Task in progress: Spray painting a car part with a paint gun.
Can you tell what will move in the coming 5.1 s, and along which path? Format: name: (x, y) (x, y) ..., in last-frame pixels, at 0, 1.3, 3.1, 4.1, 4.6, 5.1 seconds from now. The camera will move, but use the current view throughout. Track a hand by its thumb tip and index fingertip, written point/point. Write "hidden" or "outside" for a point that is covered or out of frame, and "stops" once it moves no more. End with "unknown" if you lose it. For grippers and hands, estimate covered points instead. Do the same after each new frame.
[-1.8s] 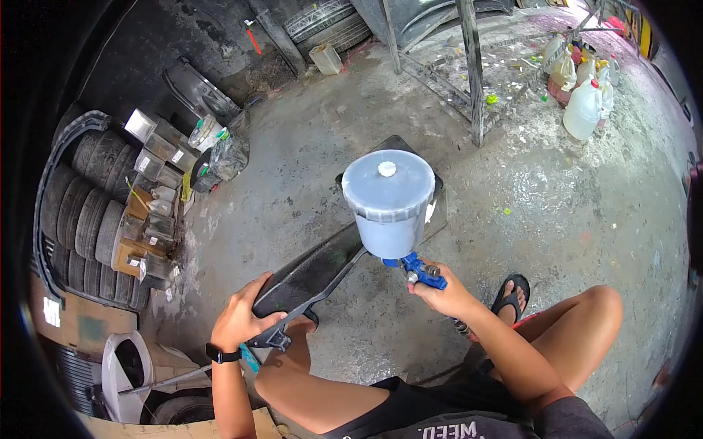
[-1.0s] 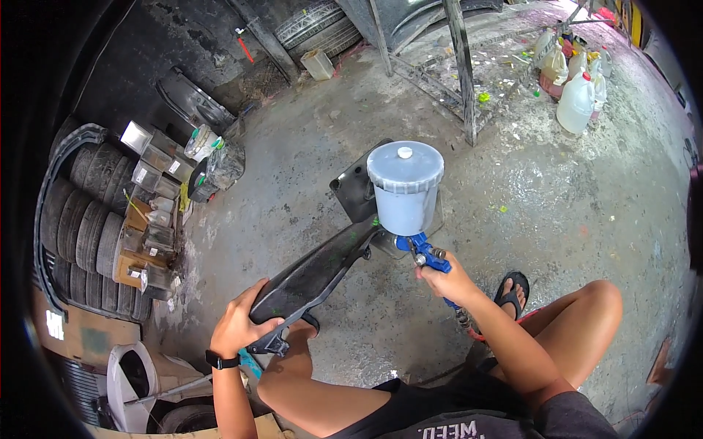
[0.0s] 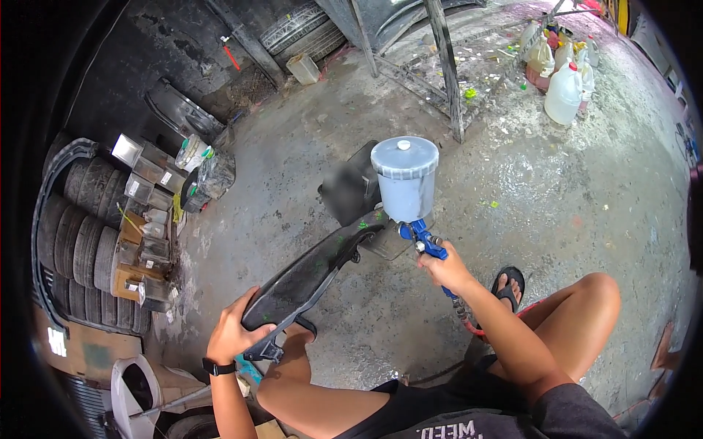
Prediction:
blue paint spray gun with plastic cup: (409, 204) (418, 194) (395, 210) (411, 196) (408, 192) (415, 207)
right hand: (420, 261)/(422, 252) (428, 254)/(419, 251) (407, 264)/(410, 262) (419, 248)/(422, 241) (417, 245)/(420, 239) (423, 264)/(412, 262)

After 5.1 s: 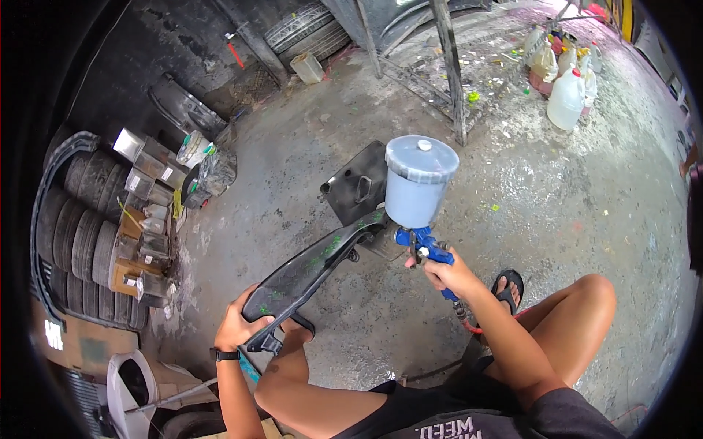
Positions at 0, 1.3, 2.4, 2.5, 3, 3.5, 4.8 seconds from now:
blue paint spray gun with plastic cup: (416, 209) (386, 239) (381, 240) (387, 235) (399, 219) (382, 227) (500, 153)
long black plastic car part: (304, 274) (299, 278) (298, 280) (300, 278) (300, 277) (300, 278) (309, 251)
left hand: (273, 320)/(258, 287) (274, 318)/(261, 283) (273, 319)/(258, 284) (273, 320)/(258, 284) (273, 319)/(258, 283) (272, 319)/(258, 283) (289, 304)/(270, 273)
right hand: (423, 265)/(412, 262) (403, 287)/(403, 278) (401, 288)/(399, 277) (404, 285)/(403, 276) (412, 272)/(409, 258) (401, 277)/(399, 268) (483, 242)/(463, 217)

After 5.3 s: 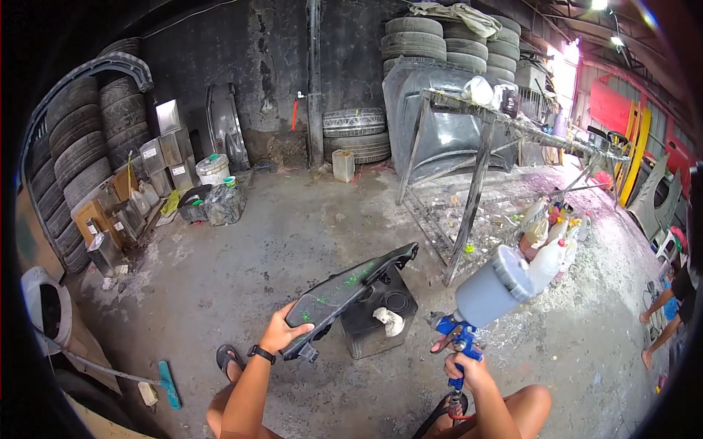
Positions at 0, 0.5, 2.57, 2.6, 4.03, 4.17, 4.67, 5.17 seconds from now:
blue paint spray gun with plastic cup: (483, 301) (468, 311) (495, 251) (498, 250) (450, 310) (453, 310) (497, 287) (507, 263)
long black plastic car part: (338, 296) (331, 295) (364, 242) (361, 240) (369, 279) (365, 275) (369, 277) (338, 246)
left hand: (314, 327)/(304, 303) (309, 319)/(298, 295) (314, 306)/(318, 307) (315, 307)/(314, 306) (346, 315)/(339, 276) (352, 310)/(339, 273) (347, 309)/(337, 288) (296, 305)/(302, 298)
right hand: (451, 357)/(443, 348) (442, 364)/(439, 361) (473, 309)/(482, 285) (475, 308)/(484, 284) (432, 361)/(423, 351) (433, 361)/(424, 351) (459, 340)/(458, 340) (479, 313)/(475, 303)

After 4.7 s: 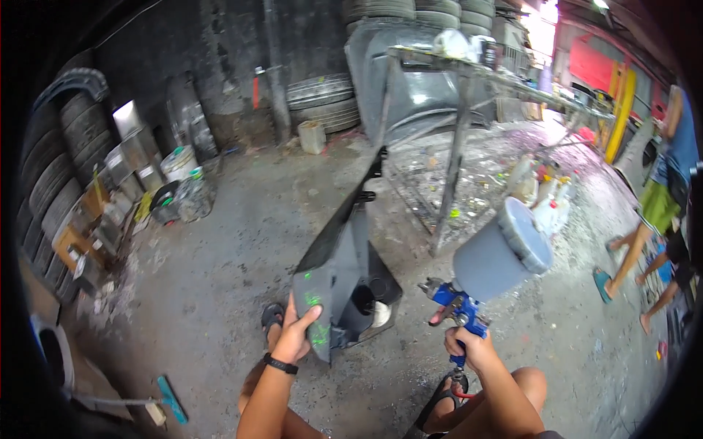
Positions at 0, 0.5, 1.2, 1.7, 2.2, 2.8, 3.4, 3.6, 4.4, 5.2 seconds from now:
blue paint spray gun with plastic cup: (488, 269) (498, 241) (532, 245) (539, 243) (547, 222) (511, 224) (492, 229) (489, 228) (505, 227) (507, 227)
long black plastic car part: (338, 269) (305, 230) (325, 231) (322, 235) (309, 230) (300, 241) (330, 245) (323, 243) (305, 240) (314, 244)
left hand: (317, 310)/(305, 284) (269, 303)/(275, 294) (276, 283)/(284, 274) (293, 285)/(303, 278) (291, 286)/(301, 280) (255, 278)/(266, 275) (294, 279)/(280, 297) (297, 281)/(281, 298) (286, 268)/(279, 290) (297, 281)/(303, 278)
right hand: (449, 333)/(448, 332) (470, 303)/(464, 292) (495, 301)/(489, 288) (498, 295)/(491, 282) (508, 274)/(499, 265) (478, 279)/(471, 270) (471, 287)/(464, 275) (468, 285)/(463, 273) (478, 279)/(476, 267) (477, 279)/(472, 267)

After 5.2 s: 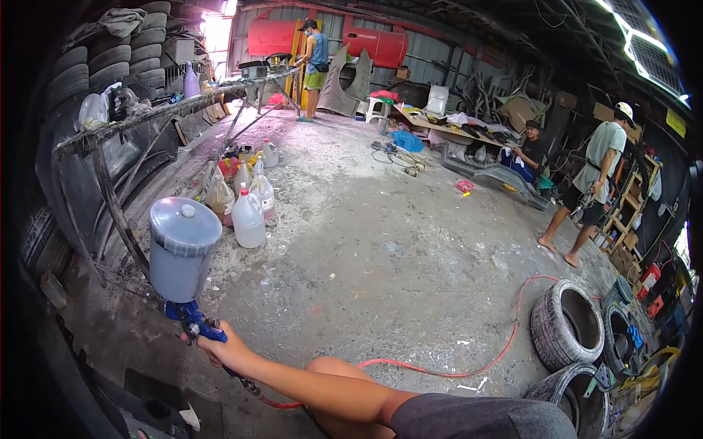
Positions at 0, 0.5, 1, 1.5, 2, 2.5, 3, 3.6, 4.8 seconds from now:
blue paint spray gun with plastic cup: (181, 274) (184, 274) (178, 275) (178, 277) (177, 276) (209, 260) (186, 286) (159, 344) (163, 358)
long black plastic car part: (115, 404) (112, 402) (112, 402) (114, 401) (134, 418) (146, 415) (117, 400) (126, 408) (116, 416)
left hand: outside/(141, 436) outside/(140, 429) outside/(141, 431) (154, 438)/(148, 425) outside/(144, 436) outside/(148, 430) (144, 428)/(109, 406) (151, 437)/(110, 410) outside/(107, 428)
right hand: (197, 340)/(186, 333) (199, 337)/(191, 334) (200, 337)/(189, 321) (201, 339)/(189, 321) (192, 346)/(191, 338) (218, 329)/(207, 316) (213, 358)/(202, 352) (208, 403)/(205, 403) (212, 412)/(208, 411)

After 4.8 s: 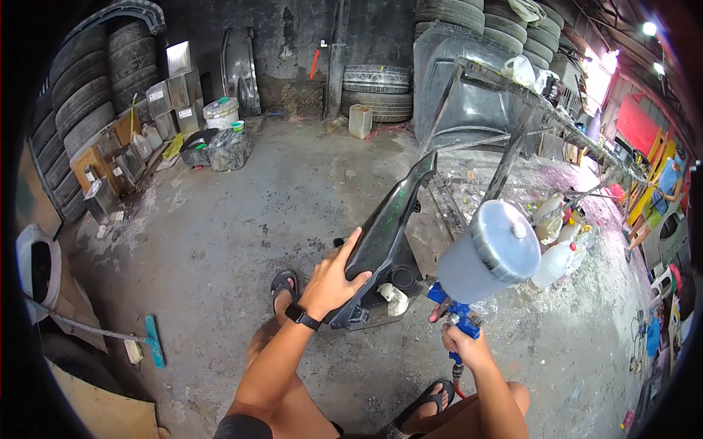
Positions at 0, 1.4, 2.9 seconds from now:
blue paint spray gun with plastic cup: (477, 272) (474, 252) (445, 248)
long black plastic car part: (381, 237) (386, 252) (380, 262)
left hand: (367, 275)/(357, 227) (365, 289)/(368, 242) (356, 295)/(360, 249)
right hand: (446, 329)/(445, 325) (453, 314)/(448, 308) (438, 295)/(438, 287)

